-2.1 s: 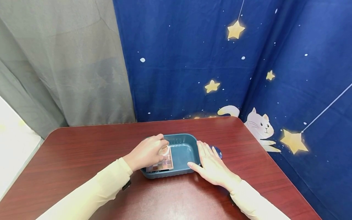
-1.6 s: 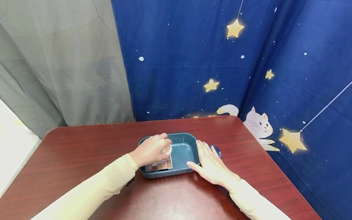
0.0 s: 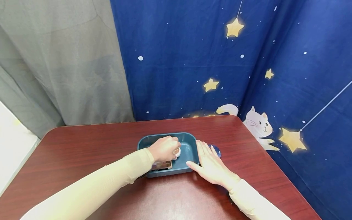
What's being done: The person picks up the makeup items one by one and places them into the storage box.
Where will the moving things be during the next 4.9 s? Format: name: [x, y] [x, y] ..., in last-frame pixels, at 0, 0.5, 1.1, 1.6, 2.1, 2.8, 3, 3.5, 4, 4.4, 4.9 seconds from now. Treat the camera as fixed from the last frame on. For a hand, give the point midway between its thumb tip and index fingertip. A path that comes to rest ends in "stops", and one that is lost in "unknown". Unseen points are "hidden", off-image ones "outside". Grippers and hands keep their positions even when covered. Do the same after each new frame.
left hand: [174, 155] [175, 158] [175, 152] [177, 150] [175, 149] [177, 150] [177, 149] [177, 150] [176, 149] [173, 149] [170, 148]

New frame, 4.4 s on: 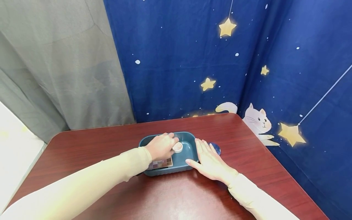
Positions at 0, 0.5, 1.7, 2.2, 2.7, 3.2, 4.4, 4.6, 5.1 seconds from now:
left hand: [172, 148] [169, 147] [156, 147] [151, 149] [149, 153] unknown

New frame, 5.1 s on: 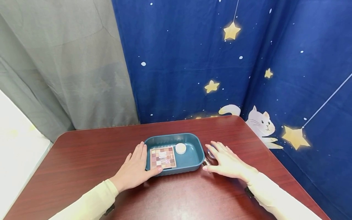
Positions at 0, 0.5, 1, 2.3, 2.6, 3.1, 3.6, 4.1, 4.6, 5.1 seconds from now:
round blue compact: [215, 153] [215, 153] [216, 152] [216, 152] [216, 152] [216, 151] [215, 151] [214, 149] [213, 147] [211, 146]
right hand: [202, 156] [206, 154] [208, 153] [208, 152] [208, 151] [208, 151] [208, 150] [207, 149] [206, 148] [204, 146]

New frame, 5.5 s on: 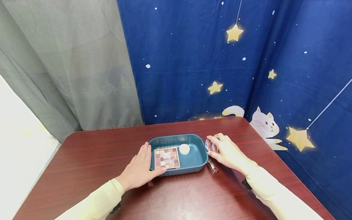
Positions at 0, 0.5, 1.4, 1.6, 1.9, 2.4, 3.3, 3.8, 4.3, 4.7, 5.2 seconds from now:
round blue compact: [212, 145] [209, 144] [204, 145] [202, 145] [200, 145] [198, 146] [192, 150] [190, 152] [190, 155] stops
right hand: [206, 146] [202, 145] [196, 145] [194, 145] [193, 146] [190, 147] [185, 151] [183, 155] [185, 158] stops

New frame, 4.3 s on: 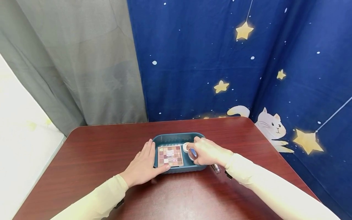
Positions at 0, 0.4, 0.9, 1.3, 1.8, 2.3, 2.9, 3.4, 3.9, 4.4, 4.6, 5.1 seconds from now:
right hand: [189, 157] [189, 158] [190, 159] [190, 158] [189, 157] [189, 158] [189, 158] [189, 156] [187, 151] [189, 148] [189, 147] [191, 145]

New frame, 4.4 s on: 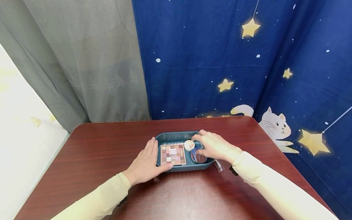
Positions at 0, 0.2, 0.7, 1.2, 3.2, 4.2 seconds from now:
right hand: [192, 147] [192, 146] [195, 144] [197, 143] [210, 152] [213, 162]

